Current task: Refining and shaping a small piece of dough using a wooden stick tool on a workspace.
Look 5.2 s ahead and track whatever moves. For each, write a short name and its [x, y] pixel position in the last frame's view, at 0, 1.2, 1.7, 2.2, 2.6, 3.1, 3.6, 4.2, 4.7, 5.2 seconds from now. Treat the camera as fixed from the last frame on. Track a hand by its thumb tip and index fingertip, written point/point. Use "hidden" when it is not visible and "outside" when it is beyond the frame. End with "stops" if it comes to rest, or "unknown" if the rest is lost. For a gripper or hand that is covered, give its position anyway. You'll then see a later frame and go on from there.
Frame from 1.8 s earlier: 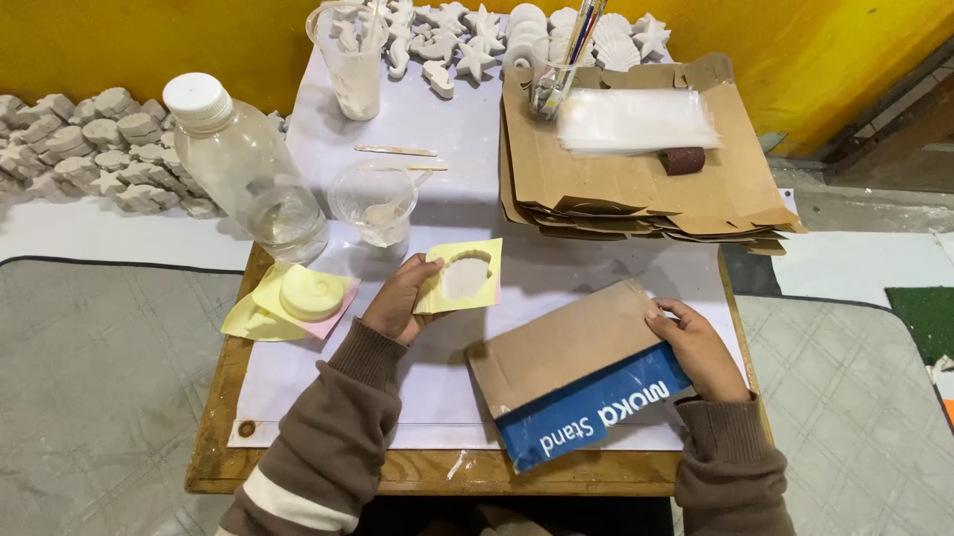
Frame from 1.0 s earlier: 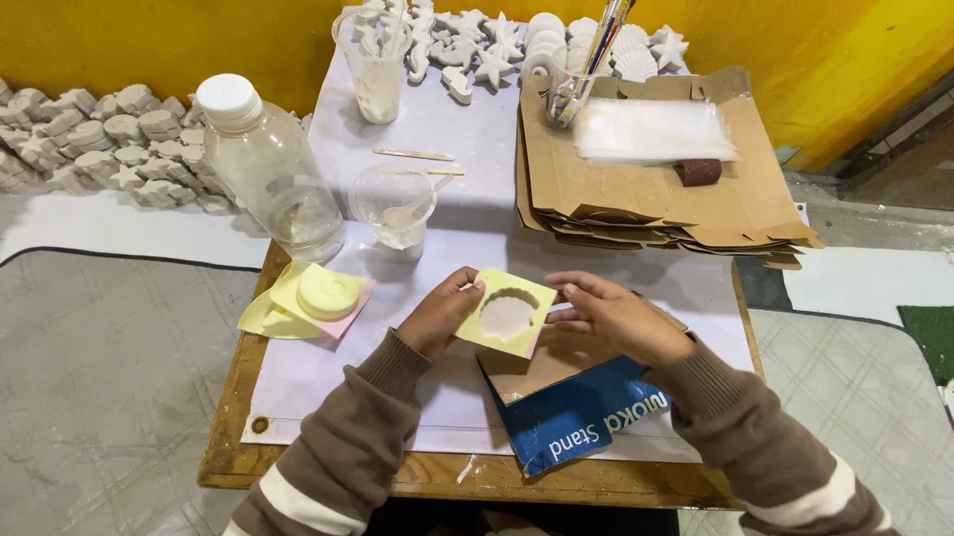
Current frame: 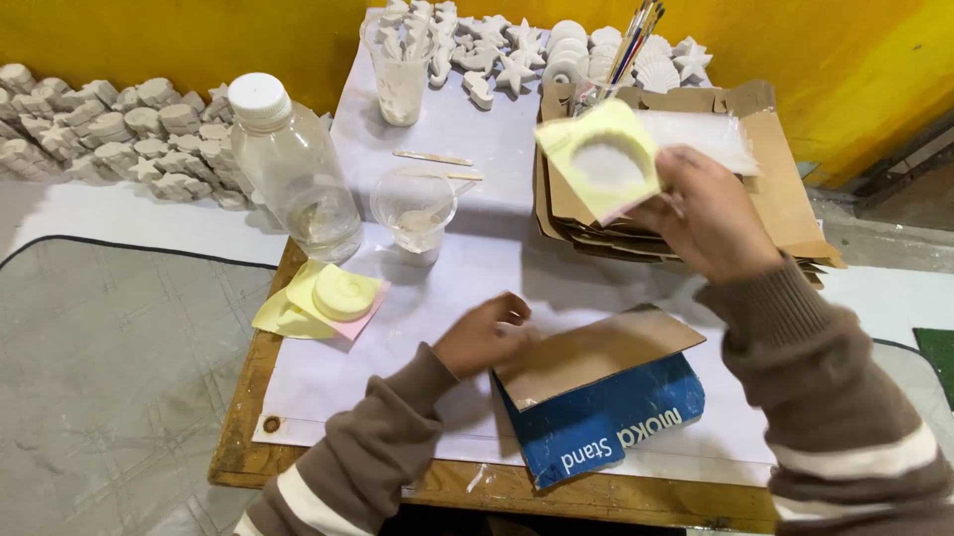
yellow square mold filled with plaster: [604, 161] [464, 119] stops
blue and brown Moka Stand cardboard sheet: [599, 390] [573, 389] [582, 400] [605, 390] [589, 379] [582, 380] [623, 330] [588, 390] [623, 414] [647, 406]
left hand: [528, 341]/[527, 316] [559, 420]/[554, 346] [543, 413]/[581, 367] [540, 329]/[546, 317] [491, 279]/[500, 269] [489, 278]/[493, 266] [454, 261]/[486, 265] [514, 325]/[512, 299] [533, 341]/[537, 334] [528, 257]/[529, 257]
right hand: [661, 155]/[640, 154] [492, 116]/[480, 126] [511, 105]/[527, 85] [635, 237]/[633, 195] [699, 298]/[726, 274] [661, 294]/[645, 321] [723, 317]/[732, 287] [712, 429]/[737, 409] [708, 409]/[688, 390] [726, 412]/[725, 377]

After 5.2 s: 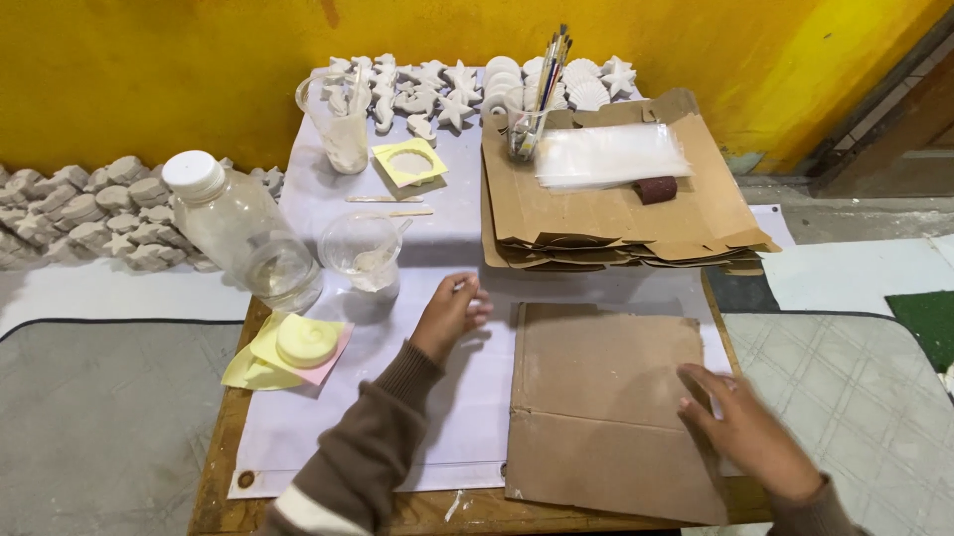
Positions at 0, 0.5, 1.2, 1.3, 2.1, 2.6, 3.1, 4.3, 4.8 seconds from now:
blue and brown Moka Stand cardboard sheet: [611, 408] [601, 408] [601, 408] [601, 408] [601, 408] [601, 408] [601, 408] [613, 426] [667, 450]
clear cup of paintbrushes: [525, 132] [525, 132] [551, 116] [559, 145] [304, 435] [262, 428] stops
left hand: [473, 279]/[477, 279] [498, 305]/[502, 300] [489, 305]/[496, 293] [492, 297]/[486, 273] [357, 432]/[293, 399] [307, 411]/[228, 410] [287, 483]/[173, 492] [489, 260]/[481, 271] [515, 232]/[513, 236]
right hand: [682, 403]/[680, 369] [541, 146]/[540, 101] [575, 115]/[581, 117] [602, 142]/[598, 151] [633, 375]/[633, 362] [672, 348]/[676, 328] [686, 347]/[691, 323] [692, 413]/[700, 373] [750, 421]/[752, 382]

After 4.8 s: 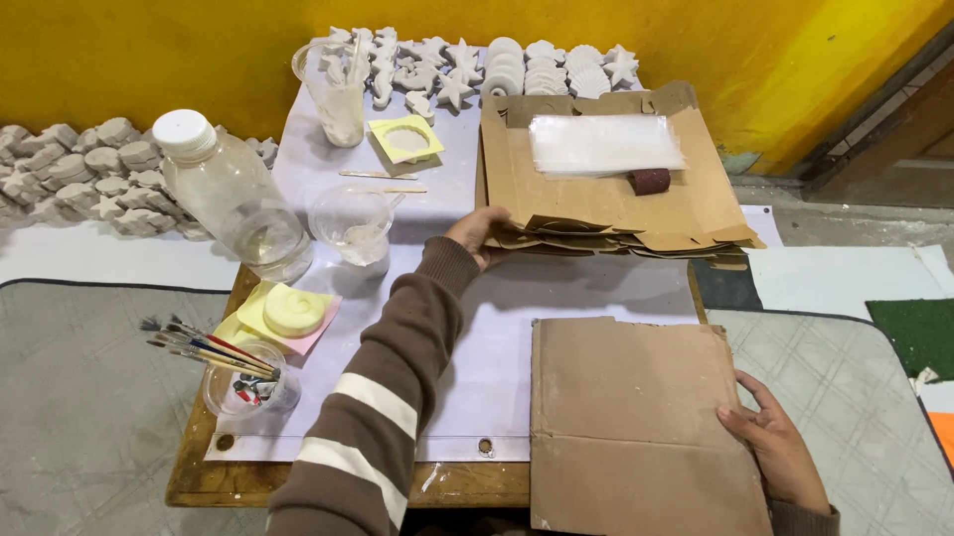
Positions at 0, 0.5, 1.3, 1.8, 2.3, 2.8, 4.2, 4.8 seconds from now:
blue and brown Moka Stand cardboard sheet: [641, 432] [664, 418] [754, 275] [672, 160] [587, 164] stops
stack of flattened brown boxes: [611, 176] [608, 203] [543, 386] [537, 403] [539, 397] [535, 389] stops
bundle of clear plastic bags: [605, 144] [594, 168] [544, 322] [545, 337] [544, 338] [495, 319] stops
dark red sandpaper roll: [650, 182] [644, 198] [592, 374] [596, 400] [597, 408] stops
clear plaster mixing cup with spoon: [353, 228] [353, 228] [353, 228] [353, 228] [353, 228] [353, 228] [353, 243] [364, 246]
left hand: [508, 213]/[506, 217] [492, 270]/[493, 241] [397, 466]/[396, 425] [390, 480]/[393, 445] [396, 475]/[393, 443] [382, 435]/[363, 435] [391, 251]/[311, 234] [400, 257]/[319, 236]
right hand: [722, 407]/[728, 372] [744, 407]/[747, 375] [829, 263]/[850, 227] [744, 156]/[745, 145] [656, 151]/[673, 117] [617, 219]/[618, 178] [402, 196]/[403, 196] [430, 145]/[434, 157]

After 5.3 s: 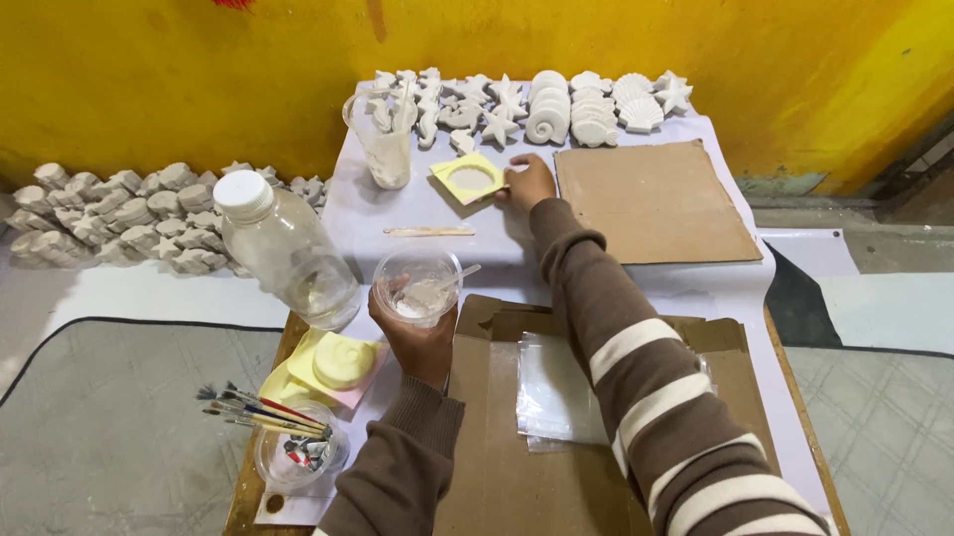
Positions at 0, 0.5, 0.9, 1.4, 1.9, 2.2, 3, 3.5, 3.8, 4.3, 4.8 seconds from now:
stack of flattened brown boxes: [596, 439] [596, 439] [596, 439] [596, 439] [596, 439] [596, 439] [596, 439] [596, 439] [596, 439] [609, 459] [608, 460]
bundle of clear plastic bags: [578, 392] [578, 392] [578, 392] [578, 392] [578, 392] [578, 392] [578, 392] [578, 392] [578, 392] [637, 412] [626, 401]
clear plaster mixing cup with spoon: [417, 289] [413, 284] [425, 277] [425, 163] [430, 183] [435, 187] [437, 190] stops
left hand: [455, 297]/[378, 280] [455, 293]/[378, 284] [454, 299]/[380, 269] [453, 298]/[399, 272] [450, 297]/[405, 272] [450, 298]/[407, 273] [450, 302]/[410, 273] [450, 301]/[422, 273] [468, 308]/[459, 289] [472, 328]/[455, 306] [471, 330]/[455, 304]
right hand: [507, 170]/[511, 161] [464, 298]/[429, 239] [438, 313]/[424, 230] [403, 188]/[436, 124] [410, 180]/[446, 123] [415, 186]/[448, 125] [417, 192]/[455, 122] [444, 200]/[488, 125] [532, 254]/[568, 188] [771, 352]/[779, 332] [738, 355]/[747, 315]

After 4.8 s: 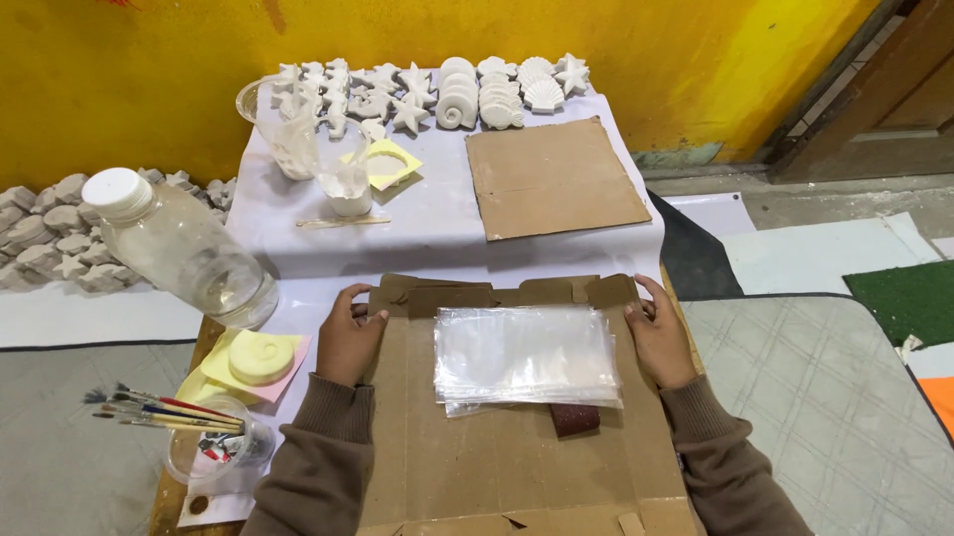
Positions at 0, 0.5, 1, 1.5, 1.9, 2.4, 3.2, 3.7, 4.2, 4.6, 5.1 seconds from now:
dark red sandpaper roll: [575, 418] [564, 407] [564, 407] [564, 407] [563, 415] [570, 384] [536, 333] stops
left hand: [385, 313]/[369, 289] [409, 315]/[403, 282] [453, 375]/[453, 315] [467, 411]/[481, 343] stops
right hand: [630, 308]/[637, 272] [576, 321]/[565, 301] [558, 324]/[553, 284] [597, 430]/[608, 424] [588, 424]/[592, 425] [603, 403]/[599, 396] [558, 325]/[563, 324] [578, 280]/[576, 267] [510, 130]/[515, 98] [466, 119]/[453, 90] [465, 115]/[458, 107]

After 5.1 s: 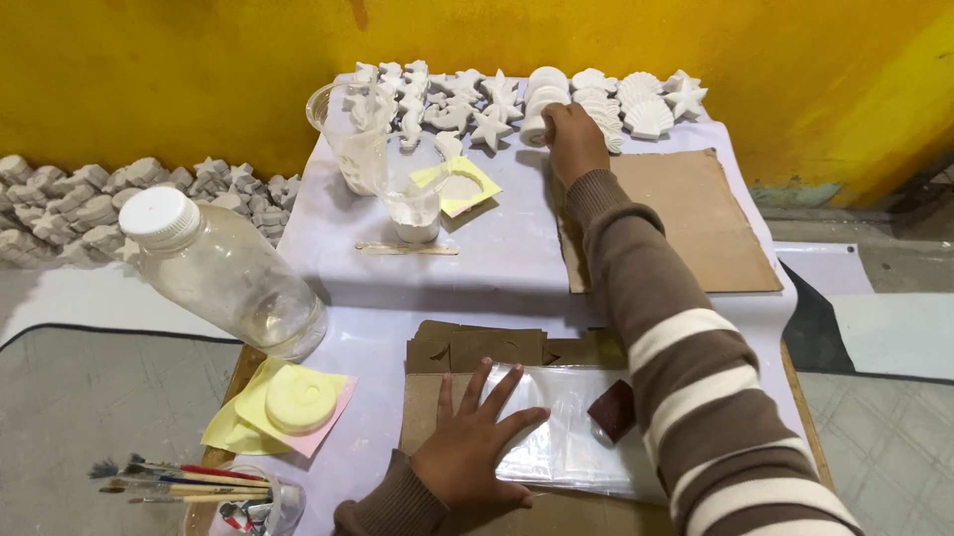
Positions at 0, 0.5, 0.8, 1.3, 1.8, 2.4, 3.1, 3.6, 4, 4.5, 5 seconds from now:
white spiral shell plaster piece: [540, 130] [546, 326] [486, 395] [475, 370] [477, 371] [475, 370] [513, 424] [510, 424] [546, 498] [578, 497] [558, 507]
flat wooden stick: [407, 247] [407, 247] [407, 247] [407, 247] [400, 246] [474, 247] [648, 361] [724, 353] [641, 448] outside outside
left hand: [529, 512]/[546, 413] [538, 454]/[505, 352] [495, 384]/[495, 363] [448, 344]/[465, 345] [450, 348]/[465, 346] [448, 348]/[464, 346] [515, 435]/[511, 380] [508, 435]/[509, 384] [551, 523]/[559, 474] [584, 530]/[589, 455] [557, 489]/[564, 446]
right hand: [552, 134]/[545, 123] [565, 324]/[556, 254] [498, 404]/[491, 341] [442, 246]/[445, 245] [436, 247]/[439, 245] [505, 251]/[498, 231] [625, 413]/[614, 394] [696, 385]/[680, 393] [628, 473]/[621, 469] [592, 514]/[597, 474] [599, 535]/[574, 507]

